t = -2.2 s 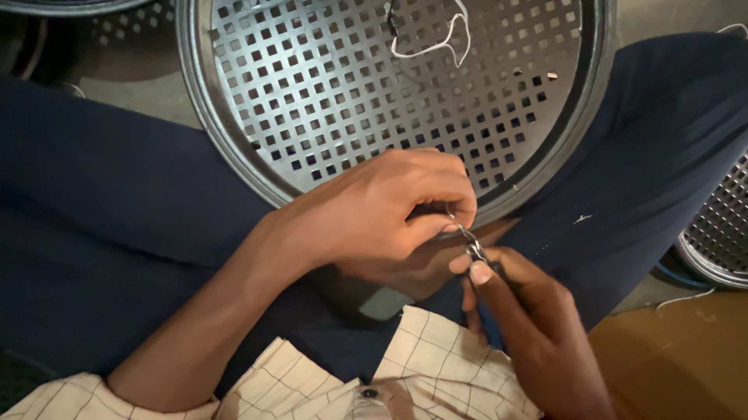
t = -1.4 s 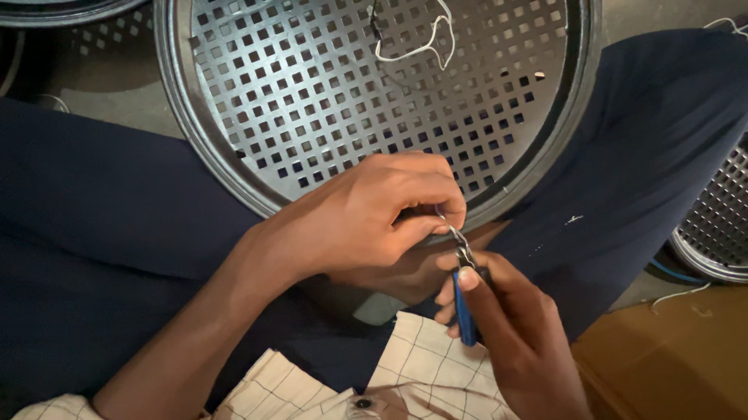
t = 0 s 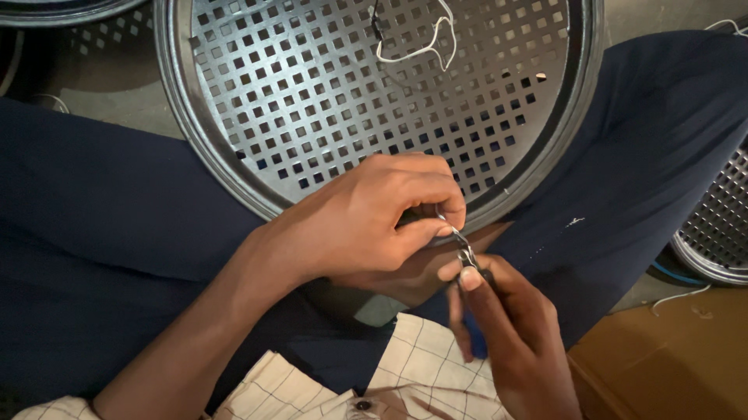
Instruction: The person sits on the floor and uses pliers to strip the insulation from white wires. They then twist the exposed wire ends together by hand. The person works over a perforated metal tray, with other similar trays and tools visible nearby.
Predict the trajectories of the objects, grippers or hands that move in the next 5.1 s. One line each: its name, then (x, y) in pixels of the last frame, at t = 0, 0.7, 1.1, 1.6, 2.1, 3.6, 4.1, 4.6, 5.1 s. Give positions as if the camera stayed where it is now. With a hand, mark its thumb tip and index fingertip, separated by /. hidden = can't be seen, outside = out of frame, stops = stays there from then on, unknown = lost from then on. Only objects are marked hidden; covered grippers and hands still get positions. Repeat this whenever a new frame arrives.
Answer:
blue-handled pliers: (471, 275) (469, 280) (469, 277) (470, 271) (461, 278) (469, 269) (466, 267) (457, 269) (459, 271)
left hand: (440, 228)/(444, 225) (439, 228)/(444, 226) (439, 229)/(441, 227) (437, 228)/(439, 227) (436, 228)/(440, 224) (443, 228)/(444, 225) (446, 222)/(447, 222) (442, 212)/(448, 216) (441, 216)/(447, 215)
right hand: (474, 268)/(442, 277) (466, 263)/(437, 268) (468, 265)/(435, 265) (467, 266)/(440, 276) (466, 270)/(431, 269) (457, 270)/(438, 288) (448, 267)/(448, 259) (469, 264)/(428, 259) (468, 259)/(425, 258)

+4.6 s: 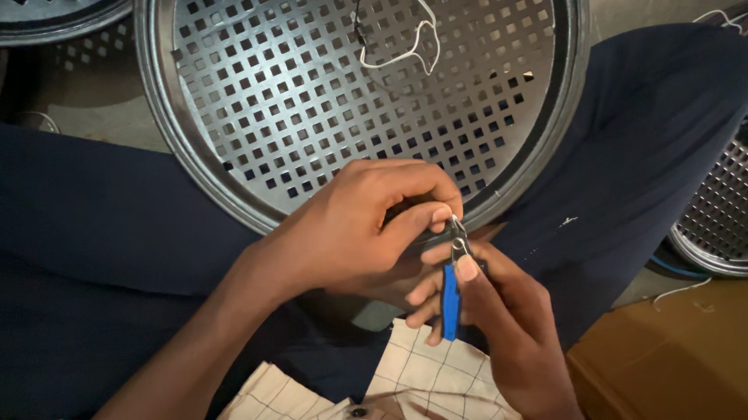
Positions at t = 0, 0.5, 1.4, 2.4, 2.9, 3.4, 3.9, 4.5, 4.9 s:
blue-handled pliers: (459, 268) (461, 271) (481, 266) (479, 266) (503, 238) (496, 227) (487, 231) (496, 223) (498, 225)
left hand: (442, 213)/(448, 216) (441, 217)/(447, 216) (448, 222)/(446, 211) (431, 221)/(429, 214) (445, 214)/(437, 202) (454, 211)/(450, 202) (450, 220)/(445, 217) (454, 217)/(455, 216) (452, 217)/(456, 210)
right hand: (471, 263)/(431, 260) (469, 258)/(427, 259) (461, 260)/(465, 257) (465, 269)/(472, 240) (470, 226)/(471, 217) (463, 214)/(470, 209) (459, 218)/(473, 211) (467, 212)/(481, 205) (465, 222)/(475, 209)

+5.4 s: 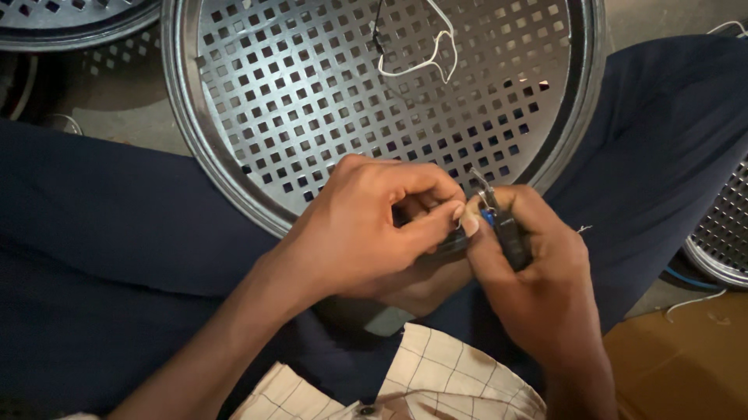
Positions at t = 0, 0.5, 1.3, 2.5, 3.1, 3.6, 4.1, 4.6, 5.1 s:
blue-handled pliers: (500, 222) (502, 219) (512, 214) (501, 212) (512, 207) (523, 202) (506, 209) (516, 205) (522, 197)
short white wire piece: (459, 218) (460, 216) (473, 206) (468, 215) (472, 207) (473, 207) (468, 203) (460, 203) (457, 196)
left hand: (456, 213)/(458, 205) (459, 208)/(457, 207) (463, 214)/(468, 197) (460, 214)/(461, 198) (462, 209)/(467, 194) (456, 208)/(455, 196) (462, 204)/(453, 189) (431, 212)/(422, 202) (458, 206)/(459, 188)
right hand: (470, 221)/(475, 211) (471, 213)/(475, 204) (482, 207)/(486, 206) (474, 219)/(474, 207) (477, 208)/(474, 210) (483, 205)/(485, 199) (473, 204)/(472, 204) (487, 201)/(494, 193) (489, 193)/(492, 196)

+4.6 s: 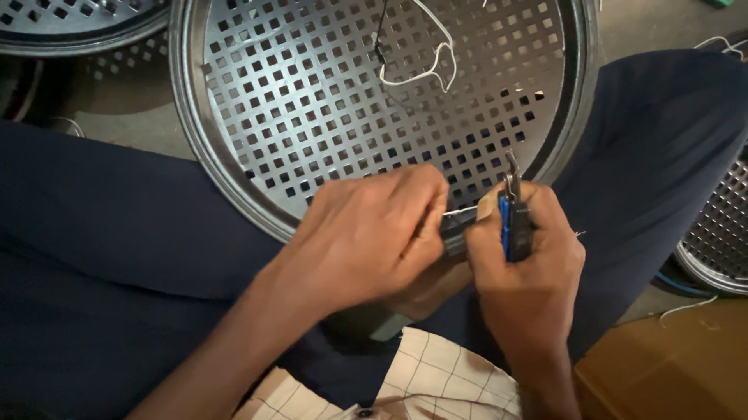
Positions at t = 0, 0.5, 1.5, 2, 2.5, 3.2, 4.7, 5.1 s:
blue-handled pliers: (514, 213) (520, 205) (506, 240) (497, 238) (496, 236) (489, 237) (518, 233) (512, 230)
short white wire piece: (459, 211) (456, 205) (463, 198) (458, 198) (456, 195) (455, 193) (454, 211) (457, 206)
left hand: (431, 221)/(421, 210) (457, 214)/(459, 197) (464, 204)/(470, 207) (467, 201)/(470, 206) (465, 200)/(470, 204) (459, 197)/(467, 196) (483, 218)/(452, 215) (480, 206)/(449, 210)
right hand: (485, 209)/(492, 201) (488, 202)/(491, 204) (482, 239)/(498, 214) (477, 237)/(492, 210) (476, 233)/(488, 216) (472, 230)/(479, 221) (490, 241)/(483, 240) (491, 227)/(483, 225)

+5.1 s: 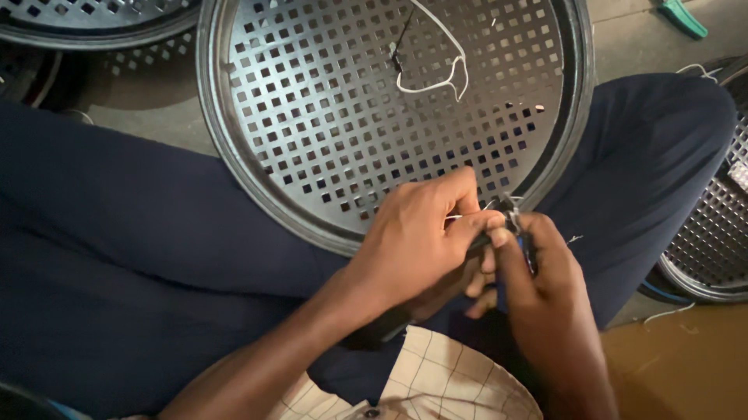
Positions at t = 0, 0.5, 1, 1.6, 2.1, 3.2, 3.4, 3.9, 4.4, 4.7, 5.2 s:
blue-handled pliers: (522, 239) (672, 211) (532, 254) (527, 253) (523, 249) (528, 257) (522, 256) (609, 240) (683, 192) (691, 204) (691, 204)
short white wire piece: (473, 213) (480, 228) (491, 219) (493, 216) (491, 213) (497, 220) (499, 219) (489, 223) (470, 218) (468, 215) (474, 223)
left hand: (496, 214)/(465, 217) (470, 222)/(484, 214) (488, 225)/(486, 225) (489, 227)/(486, 224) (488, 221)/(485, 222) (497, 233)/(477, 231) (497, 231)/(474, 232) (498, 226)/(475, 229) (470, 199)/(459, 197) (470, 199)/(460, 196) (479, 125)/(455, 82)
right hand: (503, 235)/(494, 232) (715, 207)/(698, 172) (512, 256)/(524, 229) (508, 258)/(520, 229) (502, 253)/(512, 228) (494, 257)/(491, 243) (490, 255)/(489, 244) (588, 231)/(592, 217) (634, 191)/(711, 165) (539, 222)/(559, 182) (475, 231)/(483, 216)

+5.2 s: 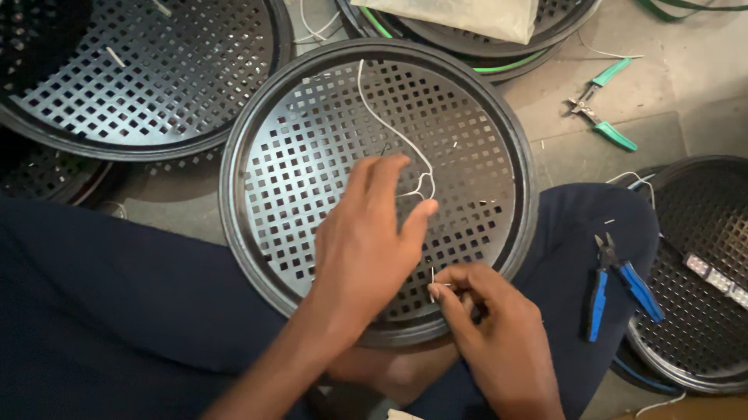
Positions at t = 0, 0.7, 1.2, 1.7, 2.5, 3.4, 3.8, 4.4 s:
short white wire piece: (434, 283) (429, 275) (429, 275) (429, 275) (421, 253) (413, 258) stops
long white wire: (428, 174) (417, 234) (404, 257) (398, 259) (400, 247) stops
left hand: (425, 207)/(406, 177) (407, 240)/(411, 225) (409, 236)/(409, 219) (398, 245)/(380, 222) (407, 254)/(406, 252) stops
right hand: (436, 290)/(443, 277) (443, 253)/(457, 235) (420, 322)/(421, 296) (441, 286)/(453, 258) (419, 260)/(436, 236) (420, 260)/(426, 244) (423, 259)/(423, 244) (424, 255)/(424, 239)

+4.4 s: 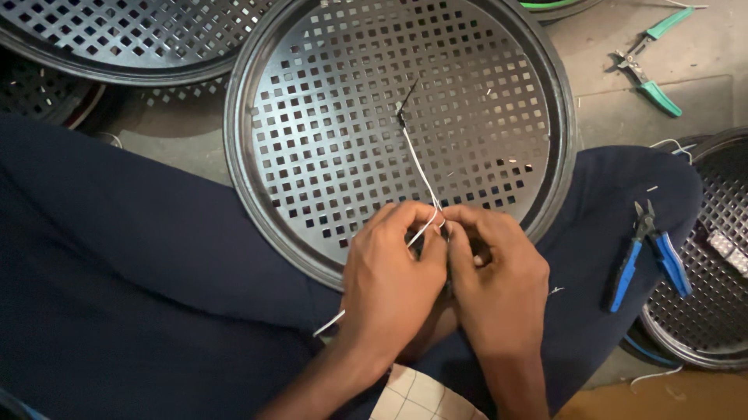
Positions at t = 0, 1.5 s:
short white wire piece: (444, 225) (443, 210)
right hand: (454, 226)/(456, 209) (451, 204)/(449, 211)

